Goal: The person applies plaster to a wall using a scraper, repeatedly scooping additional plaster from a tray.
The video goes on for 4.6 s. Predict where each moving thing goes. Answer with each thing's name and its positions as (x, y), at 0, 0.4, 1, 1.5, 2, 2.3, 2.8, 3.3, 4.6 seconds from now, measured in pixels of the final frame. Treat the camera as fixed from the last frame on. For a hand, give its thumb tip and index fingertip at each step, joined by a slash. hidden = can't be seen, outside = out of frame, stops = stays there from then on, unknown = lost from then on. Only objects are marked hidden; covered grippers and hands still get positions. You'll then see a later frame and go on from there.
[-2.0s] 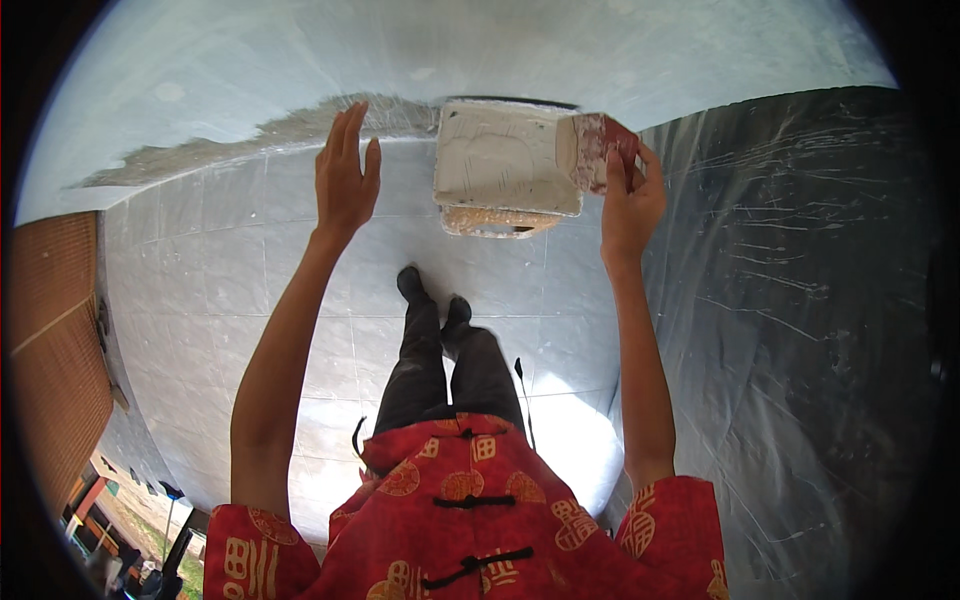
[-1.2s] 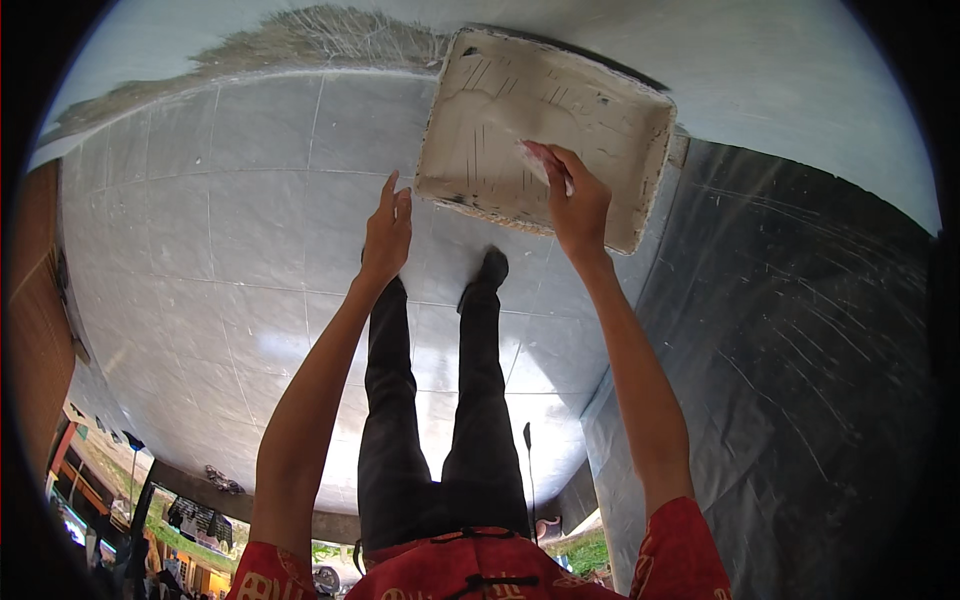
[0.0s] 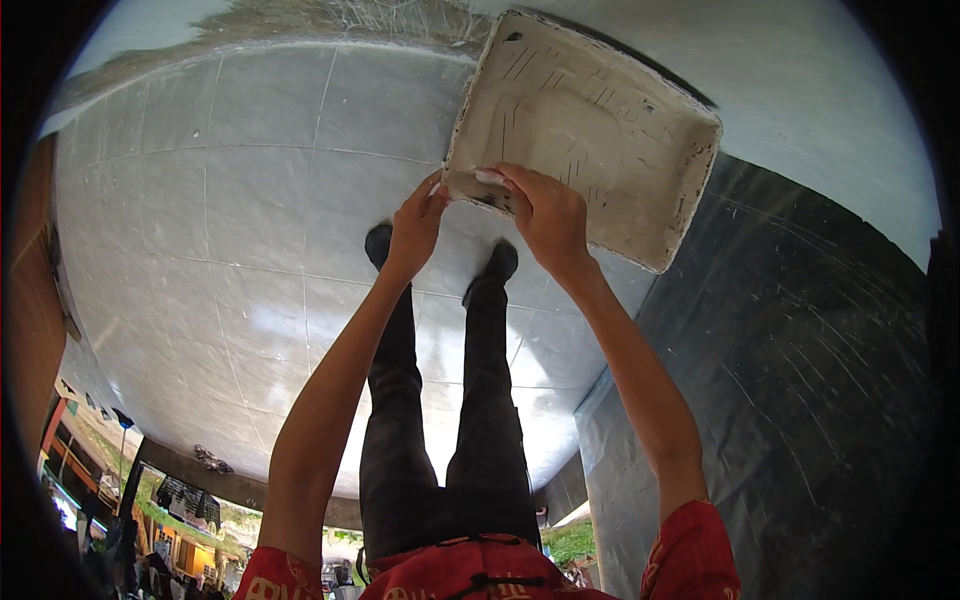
red plaster scraper: (492, 178) (483, 187) (480, 190) (520, 183) hidden hidden hidden hidden hidden
right hand: (521, 184)/(504, 165) (507, 192)/(494, 176) (499, 191)/(486, 176) (535, 173)/(530, 151) unknown

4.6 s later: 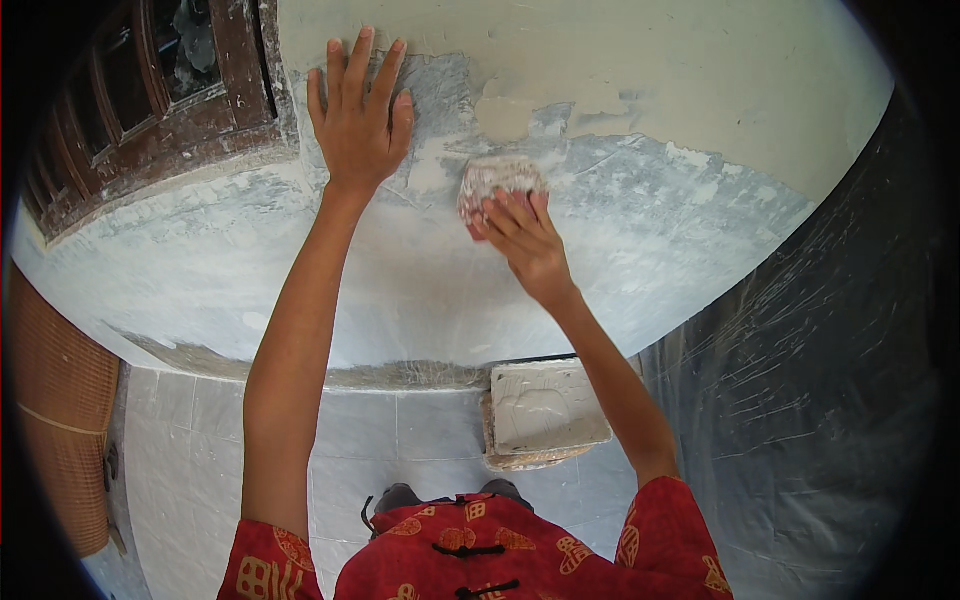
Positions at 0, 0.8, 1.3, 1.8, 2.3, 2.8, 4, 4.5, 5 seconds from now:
red plaster scraper: (501, 195) (528, 126) (524, 101) (611, 126) (654, 148) (641, 143) (644, 117) (674, 143) (657, 146)
left hand: (404, 92)/(408, 46) (403, 95)/(399, 46) (399, 92)/(392, 44) (395, 93)/(384, 44) stops
right hand: (501, 234)/(481, 214) (563, 138)/(587, 102) (559, 112)/(582, 80) (619, 134)/(638, 112) (669, 160)/(683, 138) (651, 154)/(666, 132) (662, 122)/(679, 103) (685, 151)/(701, 135) (664, 157)/(679, 139)

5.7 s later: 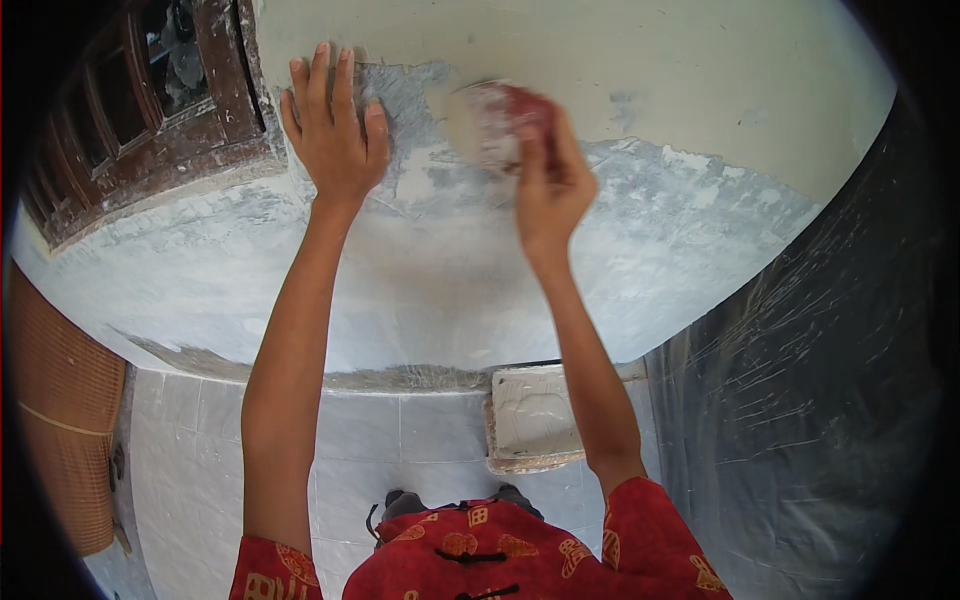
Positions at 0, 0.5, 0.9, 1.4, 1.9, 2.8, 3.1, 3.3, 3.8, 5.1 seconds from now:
red plaster scraper: (502, 126) (525, 111) (529, 121) (526, 121) (490, 100) (563, 97) (491, 114) (642, 134) (669, 152) (494, 134)
right hand: (554, 130)/(577, 105) (573, 117)/(595, 93) (575, 129)/(599, 103) (582, 125)/(600, 100) (539, 102)/(564, 73) (588, 109)/(606, 83) (541, 125)/(569, 94) (648, 138)/(667, 122) (679, 161)/(692, 142) (539, 146)/(563, 119)

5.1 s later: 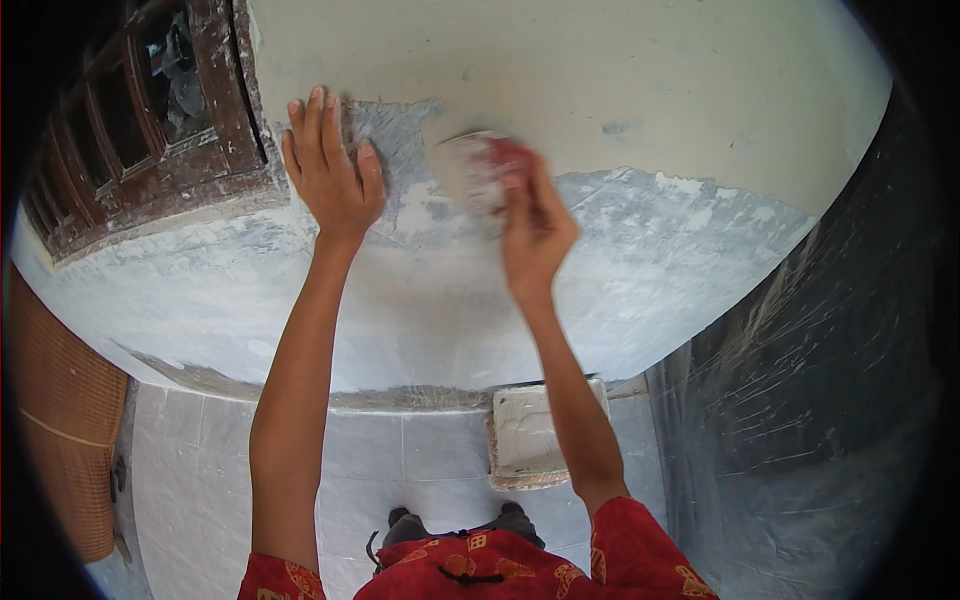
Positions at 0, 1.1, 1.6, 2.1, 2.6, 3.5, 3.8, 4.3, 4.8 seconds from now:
red plaster scraper: (486, 172) (641, 160) (650, 160) (686, 163) (712, 163) (498, 161) (690, 178) (716, 185) (758, 342)
right hand: (531, 183)/(554, 155) (654, 169)/(672, 151) (664, 169)/(678, 155) (692, 169)/(707, 156) (722, 170)/(735, 158) (530, 167)/(555, 139) (709, 193)/(727, 182) (756, 211)/(763, 186) (781, 358)/(785, 330)

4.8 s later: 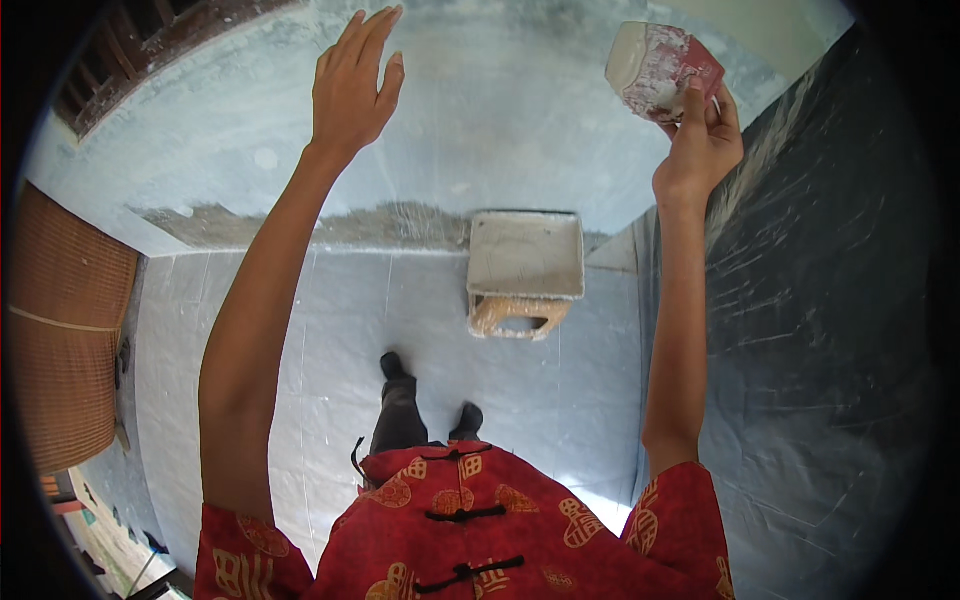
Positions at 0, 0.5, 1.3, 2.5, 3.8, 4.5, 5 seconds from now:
red plaster scraper: (663, 72) (618, 213) (541, 265) (513, 281) (504, 291) (522, 259) (550, 124)
left hand: (395, 58)/(397, 14) (465, 198)/(465, 170) (462, 289)/(451, 287) (466, 295)/(463, 297) (467, 295)/(462, 296) (451, 275)/(449, 271) (423, 115)/(417, 99)
right hand: (689, 84)/(695, 73) (633, 214)/(639, 206) (549, 262)/(550, 253) (523, 283)/(517, 276) (513, 291)/(506, 285) (531, 248)/(528, 243) (571, 115)/(563, 112)

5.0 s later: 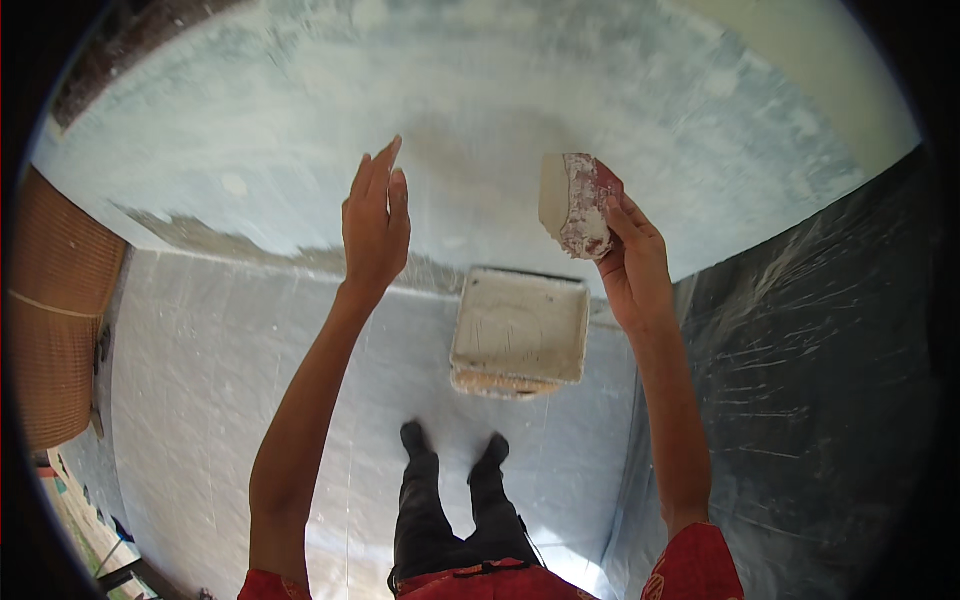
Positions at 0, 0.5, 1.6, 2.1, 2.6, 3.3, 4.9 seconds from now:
red plaster scraper: (579, 204) outside outside outside outside outside outside
right hand: (612, 199)/(600, 187) outside unknown

